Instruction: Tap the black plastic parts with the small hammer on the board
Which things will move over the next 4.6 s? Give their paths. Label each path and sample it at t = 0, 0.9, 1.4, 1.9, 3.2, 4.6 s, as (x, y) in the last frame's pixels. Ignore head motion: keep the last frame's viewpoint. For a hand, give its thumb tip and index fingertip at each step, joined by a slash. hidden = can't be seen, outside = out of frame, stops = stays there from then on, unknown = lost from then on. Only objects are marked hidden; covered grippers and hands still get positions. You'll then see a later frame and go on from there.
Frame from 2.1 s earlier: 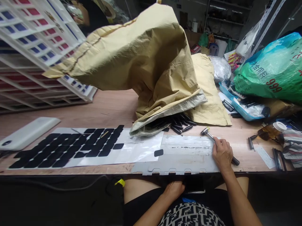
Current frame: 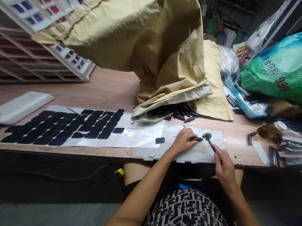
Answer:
small hammer with black grip: (215, 151) (223, 139) (223, 140) (223, 140) (222, 141) (223, 135)
black plastic part: (196, 139) (195, 140) (202, 155) hidden hidden hidden
black plastic part: (190, 119) (190, 119) (190, 119) (190, 119) (195, 140) (196, 141)
left hand: (197, 141)/(198, 139) (197, 142)/(197, 140) (201, 159)/(204, 156) (186, 174)/(189, 169) (196, 142)/(196, 138) (198, 142)/(200, 139)
right hand: (216, 155)/(212, 144) (222, 137)/(219, 130) (222, 137)/(219, 131) (221, 138)/(219, 131) (222, 143)/(220, 135) (221, 133)/(219, 128)

